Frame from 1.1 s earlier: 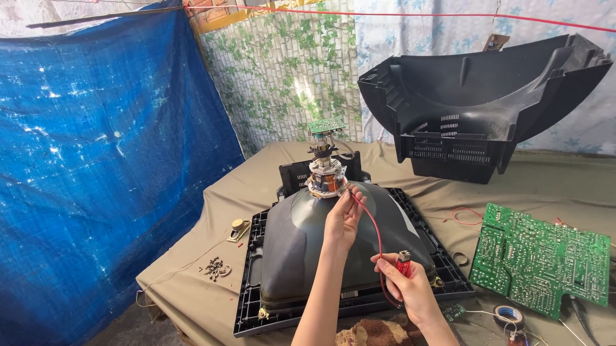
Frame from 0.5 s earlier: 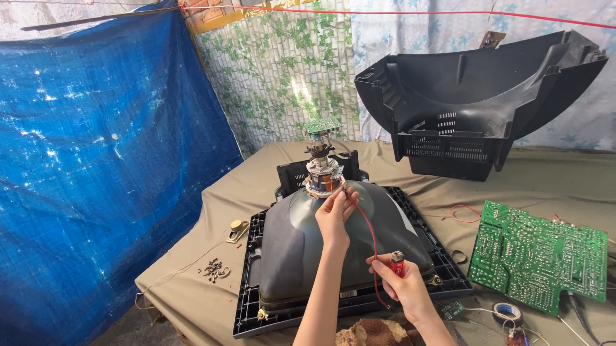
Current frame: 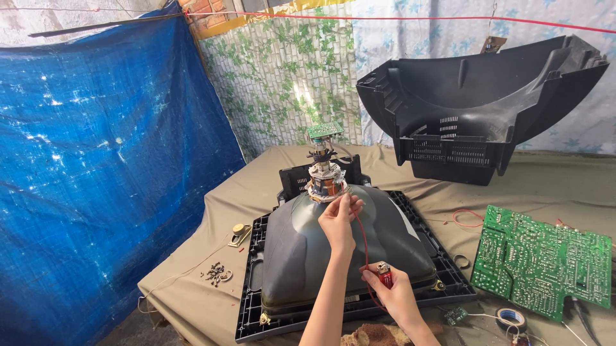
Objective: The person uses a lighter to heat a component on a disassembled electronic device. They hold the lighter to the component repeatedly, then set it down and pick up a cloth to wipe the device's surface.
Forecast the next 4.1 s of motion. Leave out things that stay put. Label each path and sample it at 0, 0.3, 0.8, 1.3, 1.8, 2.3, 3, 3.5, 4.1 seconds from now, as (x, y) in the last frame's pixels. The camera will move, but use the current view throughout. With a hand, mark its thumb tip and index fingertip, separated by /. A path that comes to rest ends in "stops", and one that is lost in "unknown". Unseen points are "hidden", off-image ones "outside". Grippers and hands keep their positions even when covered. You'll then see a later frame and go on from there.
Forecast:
red lighter: (384, 275) (396, 273) (393, 271) (386, 274) (388, 274) (394, 271) (393, 271) (386, 274) (432, 288)
left hand: (347, 195)/(351, 196) (345, 197)/(352, 193) (347, 197)/(355, 193) (345, 198)/(358, 198) (344, 196)/(357, 194) (348, 204)/(354, 193) (348, 200)/(353, 191) (346, 197)/(360, 197) (351, 277)/(350, 260)
right hand: (365, 272)/(362, 271) (373, 270)/(365, 274) (374, 270)/(364, 275) (366, 273)/(359, 278) (368, 271)/(359, 275) (372, 270)/(365, 275) (371, 270)/(365, 275) (365, 273)/(358, 277) (413, 289)/(406, 286)

